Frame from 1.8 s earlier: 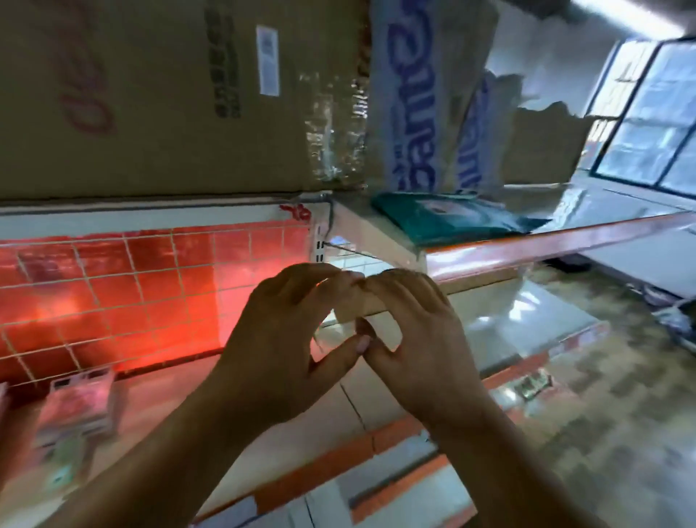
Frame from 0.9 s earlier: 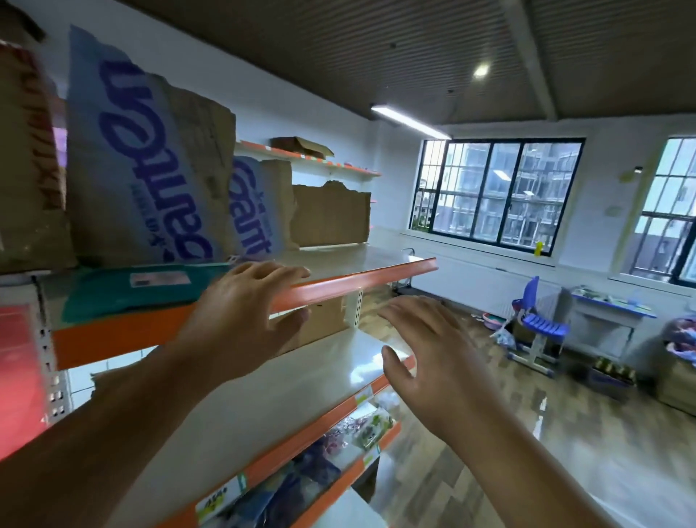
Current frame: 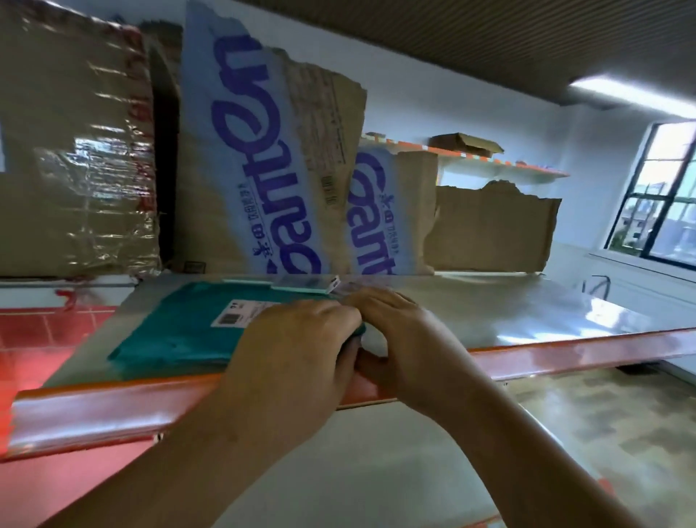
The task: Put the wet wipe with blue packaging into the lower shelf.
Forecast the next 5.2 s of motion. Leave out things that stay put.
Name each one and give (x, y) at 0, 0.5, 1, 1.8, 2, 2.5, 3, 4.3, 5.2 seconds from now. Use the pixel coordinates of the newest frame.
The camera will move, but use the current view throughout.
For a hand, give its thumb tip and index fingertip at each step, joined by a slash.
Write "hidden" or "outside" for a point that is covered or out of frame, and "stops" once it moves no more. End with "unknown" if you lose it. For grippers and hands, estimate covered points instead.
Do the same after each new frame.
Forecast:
teal wet wipe pack with cartoon print: (234, 322) (330, 313) (353, 234) (323, 229) (293, 246) outside hidden outside outside
left hand: (372, 328)/(362, 329) (399, 315)/(382, 291) (340, 261)/(356, 196) (308, 274)/(330, 239) (269, 297)/(299, 248) unknown
right hand: (344, 357)/(334, 303) (388, 301)/(372, 290) (419, 195)/(419, 211) (370, 303)/(358, 200) (329, 297)/(305, 247) outside unknown

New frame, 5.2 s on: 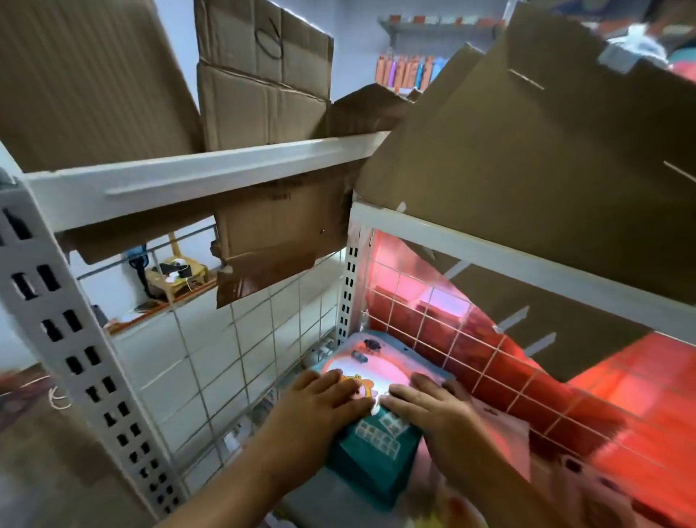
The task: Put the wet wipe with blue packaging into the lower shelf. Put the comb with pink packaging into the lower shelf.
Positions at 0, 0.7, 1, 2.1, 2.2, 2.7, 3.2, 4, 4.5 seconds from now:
teal wet wipe pack with cartoon print: (377, 401) (378, 405) (378, 404) (351, 388) stops
left hand: (339, 461)/(371, 413) (350, 452)/(374, 422) (350, 452)/(375, 414) (671, 446)/(670, 383) outside unknown
right hand: (408, 432)/(382, 397) (405, 429)/(383, 393) (407, 439)/(383, 393) (681, 462)/(664, 418) outside unknown

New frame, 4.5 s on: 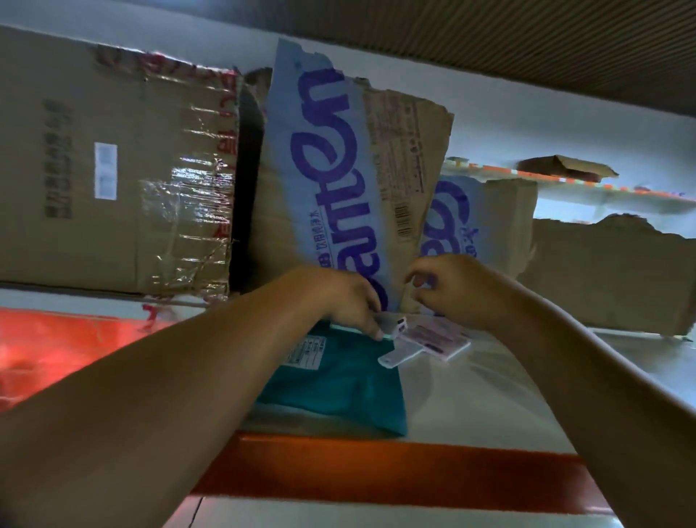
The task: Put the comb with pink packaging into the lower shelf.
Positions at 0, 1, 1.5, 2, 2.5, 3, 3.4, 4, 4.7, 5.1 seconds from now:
green-handled comb in pink packaging: (355, 326) (380, 297) (375, 281) (196, 284) outside outside outside outside outside outside
left hand: (384, 339)/(379, 317) (372, 321)/(379, 280) (336, 275)/(358, 268) (129, 298)/(149, 272) unknown
right hand: (411, 291)/(401, 283) (391, 322)/(393, 296) (378, 296)/(360, 265) (241, 273)/(186, 255) outside outside outside outside outside outside

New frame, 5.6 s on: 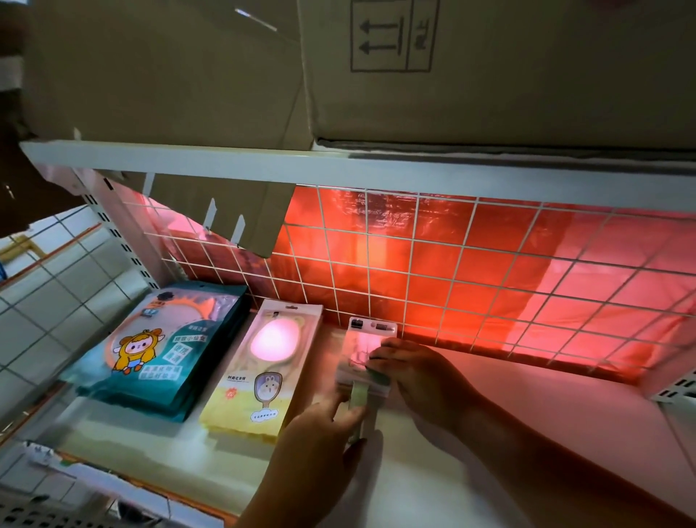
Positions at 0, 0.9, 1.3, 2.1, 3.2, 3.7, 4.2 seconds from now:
left hand: (369, 450)/(374, 406) (384, 428)/(391, 387) (368, 416)/(370, 358) unknown
right hand: (391, 375)/(368, 361) (392, 371)/(367, 358) (376, 361)/(363, 332) unknown

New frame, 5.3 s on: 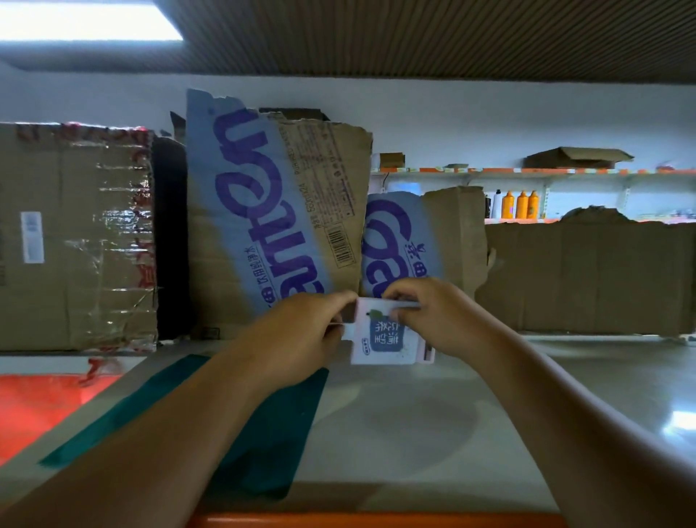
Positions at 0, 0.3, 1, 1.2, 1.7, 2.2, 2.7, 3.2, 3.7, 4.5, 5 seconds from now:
lilac-handled comb in pink packaging: (386, 332) (400, 325) (325, 295) (230, 291) hidden outside outside outside outside outside outside
left hand: (347, 325)/(368, 306) (343, 322)/(368, 301) (252, 302)/(283, 273) (134, 297)/(174, 274) unknown
right hand: (388, 310)/(384, 310) (403, 294)/(392, 302) (315, 343)/(307, 262) (221, 351)/(216, 256) outside outside outside outside outside outside outside

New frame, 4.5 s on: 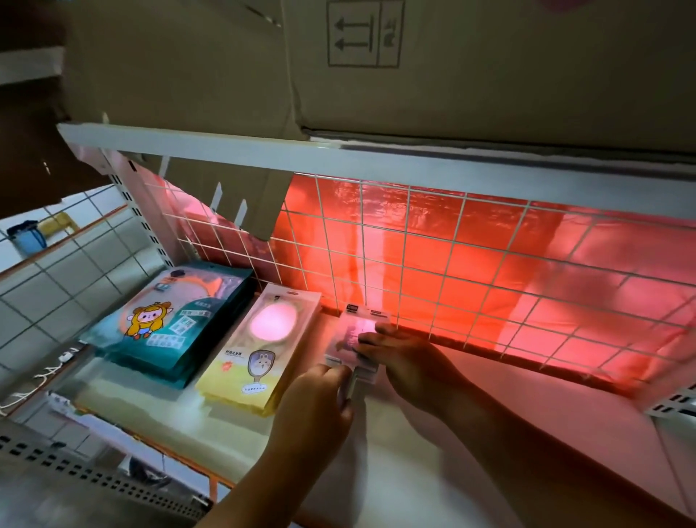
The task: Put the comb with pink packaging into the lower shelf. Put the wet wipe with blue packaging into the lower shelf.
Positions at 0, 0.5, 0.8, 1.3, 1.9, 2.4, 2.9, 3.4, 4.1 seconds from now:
lilac-handled comb in pink packaging: (355, 347) (356, 347) (357, 346) (356, 345) (338, 371) (338, 371) hidden hidden hidden
left hand: (353, 399)/(355, 377) (354, 396)/(355, 379) (353, 396)/(352, 381) (365, 397)/(356, 374) (334, 329)/(336, 276) outside unknown
right hand: (392, 358)/(358, 342) (385, 359)/(355, 342) (383, 362)/(355, 343) (386, 356)/(356, 340) (355, 327)/(341, 285) (691, 255)/(657, 99) unknown

